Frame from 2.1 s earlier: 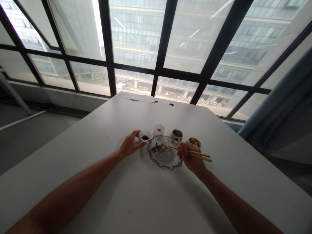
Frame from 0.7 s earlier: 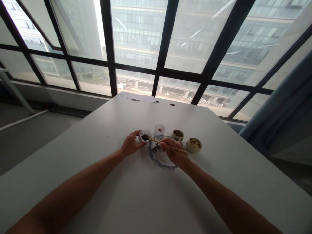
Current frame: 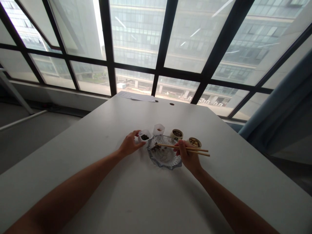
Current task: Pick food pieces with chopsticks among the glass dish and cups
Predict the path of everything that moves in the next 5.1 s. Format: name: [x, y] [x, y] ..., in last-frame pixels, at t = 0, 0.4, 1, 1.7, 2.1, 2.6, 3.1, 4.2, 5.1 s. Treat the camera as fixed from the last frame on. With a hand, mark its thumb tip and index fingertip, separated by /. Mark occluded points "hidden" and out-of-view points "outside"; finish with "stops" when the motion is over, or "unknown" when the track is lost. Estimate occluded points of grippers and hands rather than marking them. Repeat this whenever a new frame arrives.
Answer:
pair of wooden chopsticks: [184, 149] [187, 149] [201, 160] [178, 147] [190, 148] [183, 149] [189, 146] [217, 143] [194, 150]
left hand: [144, 142]/[142, 131] [144, 142]/[142, 131] [144, 142]/[141, 132] [144, 142]/[141, 132] [145, 142]/[142, 132] [145, 142]/[141, 132] [145, 142]/[142, 133] [181, 142]/[176, 132] [146, 137]/[142, 127]
right hand: [179, 140]/[175, 148] [185, 140]/[179, 146] [205, 152]/[193, 156] [175, 142]/[169, 145] [184, 138]/[176, 145] [177, 142]/[174, 150] [191, 136]/[185, 144] [222, 134]/[207, 139] [189, 143]/[184, 150]

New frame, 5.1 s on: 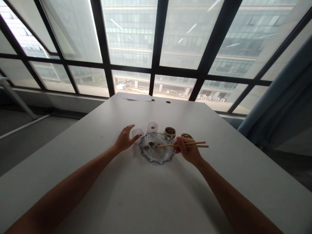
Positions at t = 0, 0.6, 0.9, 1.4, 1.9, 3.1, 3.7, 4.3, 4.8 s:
pair of wooden chopsticks: [182, 144] [186, 140] [186, 139] [166, 136] [172, 140] [175, 143] [175, 138] [174, 144] [172, 145]
right hand: [177, 138]/[174, 146] [189, 130]/[182, 139] [192, 130]/[184, 139] [162, 128]/[157, 133] [167, 133]/[162, 139] [170, 136]/[168, 144] [175, 130]/[169, 137] [170, 136]/[165, 143] [169, 137]/[166, 144]

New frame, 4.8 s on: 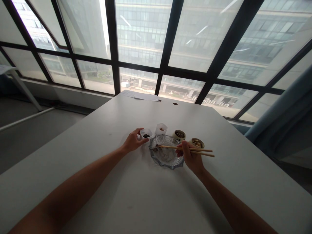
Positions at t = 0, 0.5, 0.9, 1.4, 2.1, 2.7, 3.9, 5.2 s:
pair of wooden chopsticks: [186, 150] [186, 148] [186, 147] [187, 151] [173, 144] [194, 153] [194, 158] [217, 148]
right hand: [183, 141]/[178, 148] [184, 141]/[178, 147] [184, 139]/[179, 146] [182, 143]/[177, 149] [169, 138]/[165, 143] [189, 143]/[183, 152] [182, 151]/[190, 161] [210, 139]/[202, 145]

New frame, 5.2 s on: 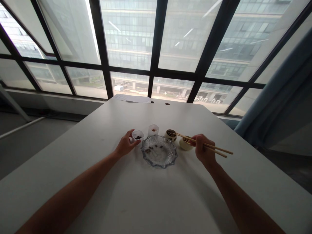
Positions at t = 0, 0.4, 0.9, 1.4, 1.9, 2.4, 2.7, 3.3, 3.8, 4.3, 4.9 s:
pair of wooden chopsticks: [203, 144] [208, 140] [216, 138] [205, 138] [203, 140] [180, 149] [175, 146] [180, 150] [179, 147] stops
left hand: [140, 140]/[134, 130] [156, 136]/[153, 126] [175, 143]/[172, 130] [166, 126]/[162, 128] [155, 126]/[154, 124] [140, 142]/[134, 130] [140, 142]/[136, 132] stops
right hand: [196, 136]/[191, 142] [203, 130]/[197, 138] [212, 128]/[203, 136] [211, 132]/[198, 133] [206, 134]/[193, 135] [170, 143]/[174, 152] [163, 143]/[168, 150] [170, 144]/[174, 155] [170, 142]/[173, 152] stops

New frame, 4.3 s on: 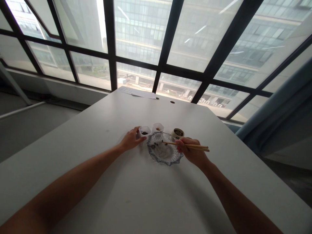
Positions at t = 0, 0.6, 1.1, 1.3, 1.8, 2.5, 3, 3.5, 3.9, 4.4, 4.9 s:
pair of wooden chopsticks: [187, 146] [185, 144] [184, 143] [184, 143] [183, 144] [190, 152] [197, 152] [172, 141] [196, 149] [189, 147] [186, 149]
right hand: [176, 140]/[178, 149] [177, 138]/[179, 148] [176, 138]/[176, 146] [176, 139]/[175, 145] [175, 137]/[173, 144] [181, 147]/[178, 146] [195, 144]/[186, 145] [167, 137]/[163, 140] [190, 139]/[185, 148] [179, 140]/[182, 151] [177, 142]/[183, 155]

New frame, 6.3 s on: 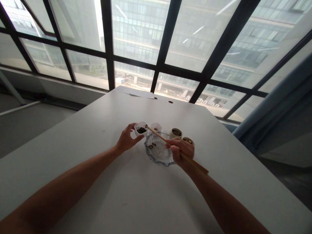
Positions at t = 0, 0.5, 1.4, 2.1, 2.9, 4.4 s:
pair of wooden chopsticks: [176, 149] [185, 144] [187, 148] [188, 145] [174, 141] [184, 144]
right hand: [171, 146]/[165, 144] [180, 137]/[173, 142] [184, 140]/[178, 147] [188, 137]/[182, 144] [169, 134]/[165, 140] [186, 136]/[179, 143]

